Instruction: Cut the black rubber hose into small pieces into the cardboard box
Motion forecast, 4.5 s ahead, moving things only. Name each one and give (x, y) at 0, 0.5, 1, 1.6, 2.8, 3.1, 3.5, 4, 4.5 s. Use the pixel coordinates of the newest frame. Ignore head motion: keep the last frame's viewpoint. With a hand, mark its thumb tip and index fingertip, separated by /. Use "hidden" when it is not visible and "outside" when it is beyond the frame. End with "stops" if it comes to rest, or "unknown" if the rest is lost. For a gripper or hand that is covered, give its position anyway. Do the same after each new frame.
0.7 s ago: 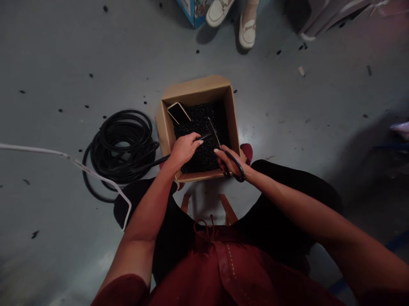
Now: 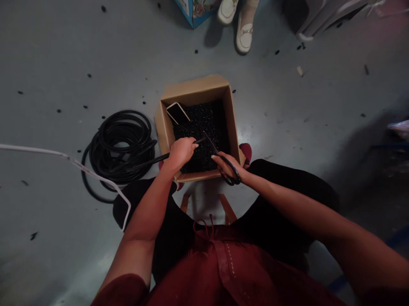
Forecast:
black-handled scissors: (218, 154) (217, 151) (217, 150) (217, 150) (218, 148) (216, 155) (216, 160) (221, 145) (222, 141)
left hand: (195, 145)/(196, 146) (194, 133)/(197, 133) (198, 133)/(201, 133) (198, 135)/(201, 140) (202, 139)/(195, 148) (199, 143)/(196, 151) (196, 149)/(196, 155) (200, 147)/(204, 148) (207, 152)/(211, 151)
right hand: (210, 157)/(217, 161) (209, 152)/(212, 157) (209, 153)/(210, 155) (207, 154)/(210, 156) (208, 152)/(213, 157) (207, 156)/(213, 161) (208, 161)/(212, 166) (210, 147)/(214, 150) (209, 145)/(214, 142)

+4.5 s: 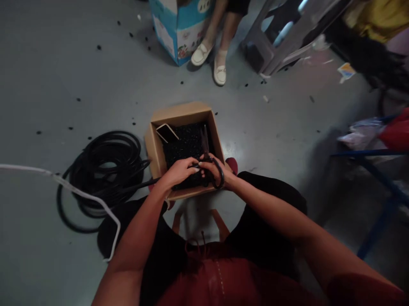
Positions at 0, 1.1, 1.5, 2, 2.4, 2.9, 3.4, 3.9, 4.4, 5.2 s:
black-handled scissors: (208, 158) (202, 166) (201, 166) (203, 168) (203, 170) (203, 175) (202, 167) stops
left hand: (196, 169)/(199, 167) (186, 152)/(188, 152) (187, 154)/(190, 153) (188, 157)/(191, 156) (189, 158)/(191, 158) (188, 164)/(190, 160) (182, 157)/(184, 151) (185, 154)/(188, 151) (186, 155)/(190, 152) (188, 158)/(192, 155)
right hand: (196, 163)/(201, 159) (195, 173)/(195, 168) (194, 173)/(194, 169) (195, 172)/(197, 173) (196, 173)/(201, 177) (196, 177)/(202, 181) (194, 171)/(197, 172) (195, 172)/(195, 170) (194, 172)/(195, 171) (196, 171)/(198, 174)

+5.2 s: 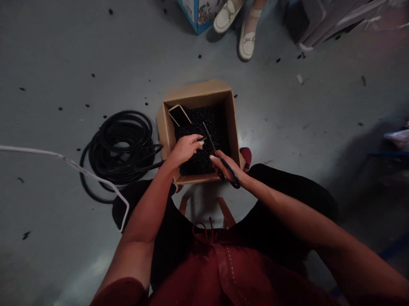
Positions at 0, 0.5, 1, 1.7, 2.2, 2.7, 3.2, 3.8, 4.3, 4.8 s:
left hand: (201, 143)/(205, 141) (199, 142)/(201, 141) (197, 146)/(198, 145) (197, 133)/(200, 134) (201, 137)/(203, 138) (200, 138)/(204, 138) (202, 138)/(204, 139) (202, 140)/(204, 144) (201, 143)/(201, 149) (199, 147)/(201, 151)

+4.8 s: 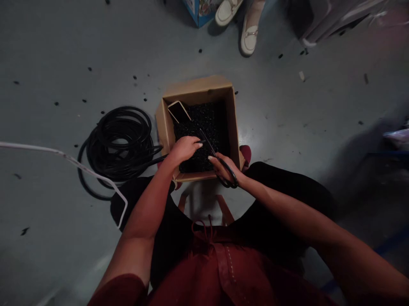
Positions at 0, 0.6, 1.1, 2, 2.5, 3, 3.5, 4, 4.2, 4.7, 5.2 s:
left hand: (199, 144)/(201, 149) (197, 136)/(199, 135) (199, 136)/(202, 135) (200, 140)/(205, 138) (200, 138)/(202, 139) (199, 141)/(200, 144) (198, 139)/(200, 137) (198, 136)/(201, 137) (198, 136)/(201, 136) (199, 138)/(201, 143) (200, 139)/(203, 140)

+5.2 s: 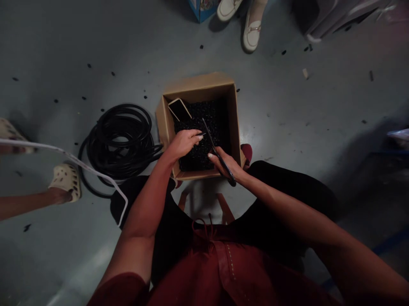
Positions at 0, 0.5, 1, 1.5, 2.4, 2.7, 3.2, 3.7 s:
black-handled scissors: (216, 151) (217, 152) (217, 153) (213, 160) (216, 149) stops
left hand: (201, 137)/(204, 138) (200, 140)/(200, 135) (198, 141)/(198, 146) (196, 145)/(196, 149) (196, 135)/(201, 130) (197, 136)/(201, 131) (198, 137)/(202, 132) (197, 137)/(202, 134)
right hand: (207, 155)/(209, 155) (209, 154)/(212, 157) (208, 156)/(214, 160) (205, 159)/(210, 166) (206, 154)/(206, 153) stops

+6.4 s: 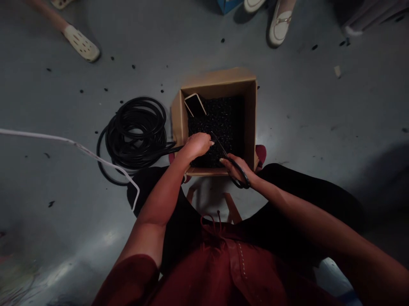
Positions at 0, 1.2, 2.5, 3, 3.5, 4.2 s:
left hand: (212, 142)/(209, 146) (217, 129)/(219, 131) (219, 136)/(220, 141) (217, 138)/(214, 144) (213, 135)/(217, 128) (214, 133)/(219, 128)

